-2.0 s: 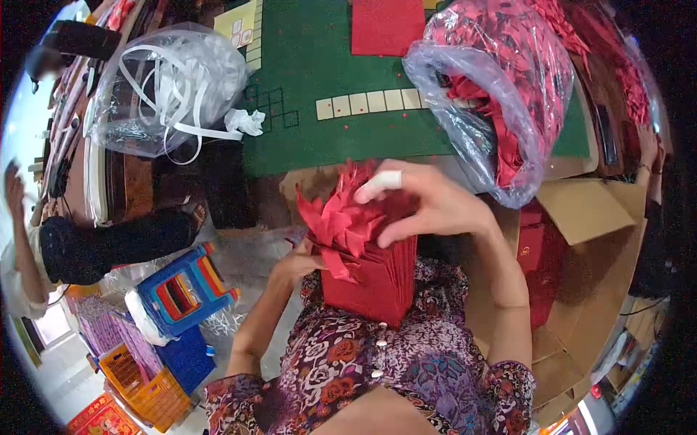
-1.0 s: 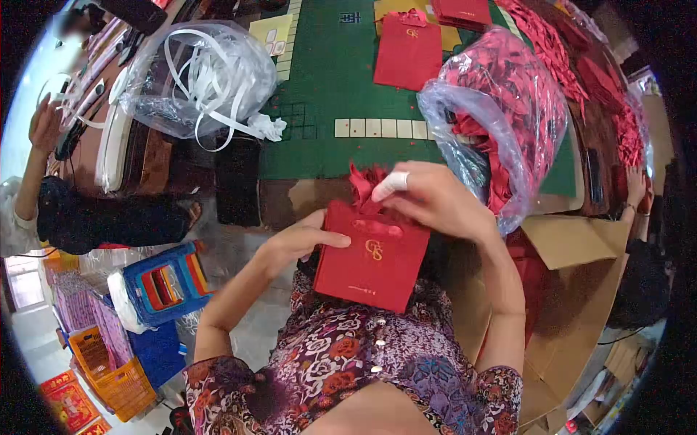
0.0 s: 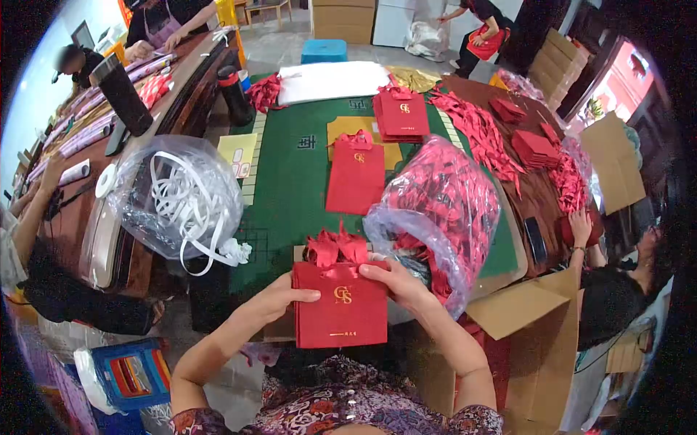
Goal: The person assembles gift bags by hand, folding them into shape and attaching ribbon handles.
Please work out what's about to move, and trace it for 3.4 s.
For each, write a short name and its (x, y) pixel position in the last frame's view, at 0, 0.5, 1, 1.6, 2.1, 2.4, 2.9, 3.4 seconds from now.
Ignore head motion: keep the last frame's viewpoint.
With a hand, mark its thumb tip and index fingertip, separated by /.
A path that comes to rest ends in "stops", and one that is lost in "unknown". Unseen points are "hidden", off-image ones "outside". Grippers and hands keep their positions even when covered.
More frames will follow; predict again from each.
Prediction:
stack of red gift bags with ribbon bows: (340, 302) (338, 251) (344, 107) (349, 103) (357, 112) stops
left hand: (320, 297)/(328, 274) (310, 237)/(322, 231) (318, 102)/(323, 100) (333, 95)/(334, 95) (343, 104)/(344, 105) (343, 104)/(339, 108) (353, 169)/(327, 160) (349, 175)/(326, 168)
right hand: (360, 268)/(355, 259) (389, 232)/(376, 228) (360, 296)/(357, 283) stops

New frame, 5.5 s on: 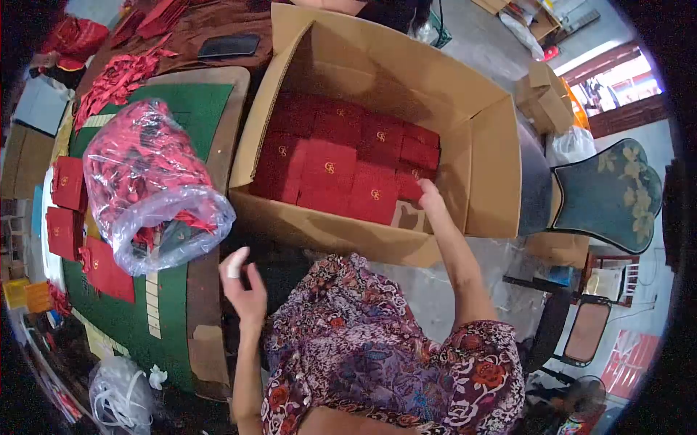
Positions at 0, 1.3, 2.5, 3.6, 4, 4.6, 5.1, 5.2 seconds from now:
stack of flat red bags without handles: (418, 158) (421, 153) (423, 150) (384, 141) (191, 294) (166, 321) (172, 333) (172, 335)
left hand: (248, 265)/(243, 251) (315, 234)/(322, 217) (316, 246)/(319, 230) (282, 254)/(275, 236) (158, 325)/(143, 308) (157, 354)/(147, 338) (167, 362)/(157, 344) (167, 364)/(158, 345)
right hand: (412, 181)/(409, 179) (428, 153)/(415, 157) (433, 155)/(418, 155) (412, 161)/(394, 146) (209, 304)/(193, 271) (202, 337)/(170, 300) (207, 346)/(163, 310) (208, 348)/(164, 311)

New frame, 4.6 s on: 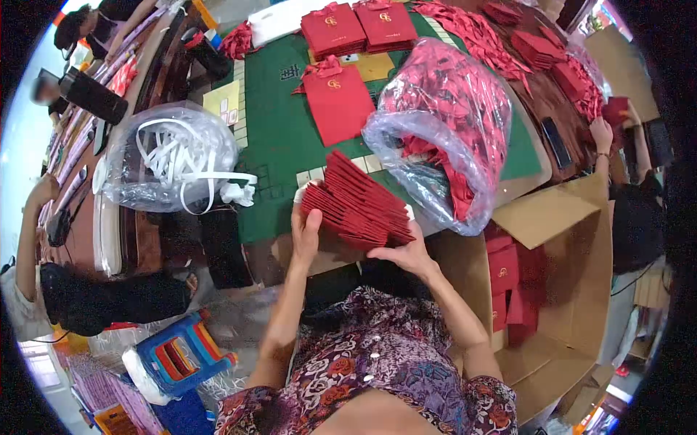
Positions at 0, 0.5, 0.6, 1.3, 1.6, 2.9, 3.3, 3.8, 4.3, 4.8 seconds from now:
stack of flat red bags without handles: (357, 204) (350, 216) (347, 215) (345, 207) (350, 211) (270, 161) (271, 170) (274, 166) (267, 170) (267, 170)
single flat red paper bag: hidden hidden hidden hidden hidden hidden hidden (275, 158) (288, 151) (296, 151)
left hand: (316, 206)/(315, 183) (311, 221)/(310, 196) (310, 223)/(309, 197) (293, 195)/(304, 169) (307, 181)/(336, 173) (253, 199)/(267, 191) (264, 190)/(268, 187) (255, 185)/(259, 191) (255, 190)/(260, 191) (253, 192)/(258, 190)
right hand: (367, 254)/(382, 203) (375, 268)/(373, 199) (375, 270)/(368, 199) (359, 254)/(374, 204) (351, 256)/(382, 209) (279, 176)/(264, 161) (281, 196)/(266, 177) (296, 172)/(314, 151) (309, 162)/(321, 155) (322, 161)/(332, 152)

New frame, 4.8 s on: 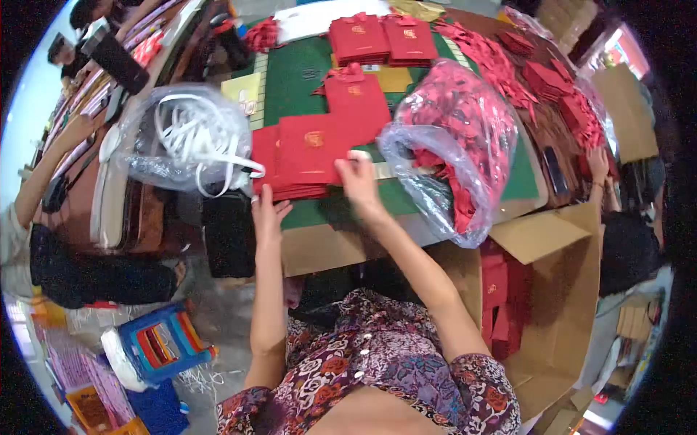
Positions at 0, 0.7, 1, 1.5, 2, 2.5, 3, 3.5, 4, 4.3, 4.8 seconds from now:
single flat red paper bag: (313, 149) (369, 206) stops
black zip pouch: (229, 235) (224, 231) (226, 241) (242, 252) (239, 255) (234, 258) stops
smartphone: hidden hidden hidden hidden (261, 215) (262, 216) (261, 217) (261, 219) (256, 223) (252, 225) (249, 227)
left hand: (265, 183)/(268, 183) (244, 225)/(197, 216) (246, 245)/(200, 225) (263, 264)/(224, 228) (265, 266)/(218, 228) (272, 242)/(240, 210) (271, 242)/(241, 211) (276, 259)/(227, 214) (265, 260)/(221, 223) (264, 261)/(218, 225) (270, 246)/(226, 213)
right hand: (337, 162)/(348, 155) (393, 211)/(404, 193) (292, 220)/(289, 213) (261, 237)/(264, 232) (270, 202)/(277, 202) (270, 203)/(276, 205) (271, 205)/(278, 205) (272, 204)/(277, 204) (269, 202)/(271, 203) (264, 206)/(267, 206) (257, 212)/(262, 210)

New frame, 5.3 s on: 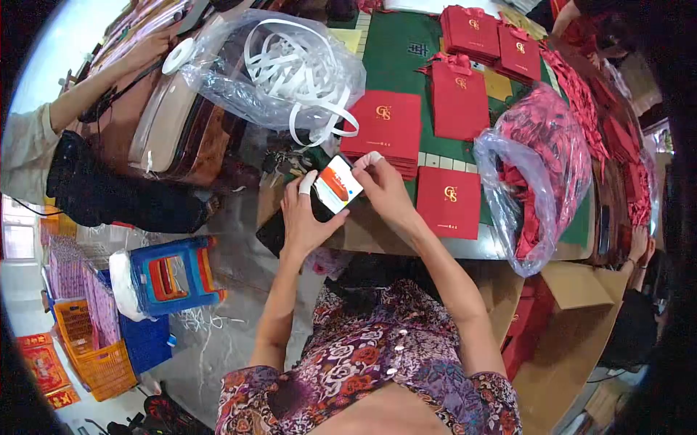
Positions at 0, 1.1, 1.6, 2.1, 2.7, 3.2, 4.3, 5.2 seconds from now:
single flat red paper bag: (449, 203) (449, 203) (449, 203) (451, 204) (431, 230) (437, 230) (439, 234) (426, 239)
black zip pouch: (295, 220) (296, 195) stops
red ribbon handle: hidden hidden hidden (516, 201) (486, 206) (498, 214) stops
left hand: (341, 212)/(312, 171) (318, 187)/(275, 157) (340, 184)/(317, 162) (459, 201)/(456, 171) (435, 222)/(432, 189) (438, 220)/(443, 199) (441, 220)/(448, 207) (448, 240)/(451, 232)
right hand: (355, 170)/(359, 170) (423, 193)/(419, 183) (514, 192)/(517, 183) (495, 215)/(499, 207) (457, 230)/(456, 219) (454, 221)/(460, 219) (458, 221)/(461, 215) (457, 228)/(454, 227)

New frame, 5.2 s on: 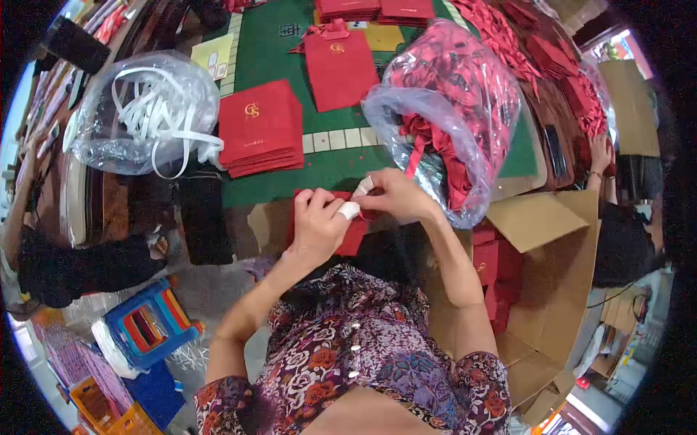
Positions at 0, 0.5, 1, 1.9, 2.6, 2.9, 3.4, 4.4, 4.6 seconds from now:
single flat red paper bag: (332, 223) (338, 219) (340, 210) (341, 211) (347, 211) (351, 209) (344, 222) (347, 234) (348, 234)
red ribbon handle: (411, 172) (364, 219) (380, 218) (344, 179) (339, 176) (339, 176) (343, 170) (342, 195) (339, 202)
left hand: (353, 218)/(351, 208) (350, 205)/(344, 197) (347, 180)/(338, 173) (311, 197)/(307, 177) (309, 190)/(308, 184) (312, 193)/(313, 188) (327, 204)/(317, 192) (330, 201)/(321, 198) (326, 187)/(312, 184)
right hand: (358, 202)/(359, 201) (380, 176)/(379, 171) (420, 204)/(426, 203) (329, 205)/(334, 195) (328, 196)/(332, 191) (325, 198)/(330, 190) (340, 188)/(339, 181) (344, 168)/(350, 165) (337, 182)/(341, 172)

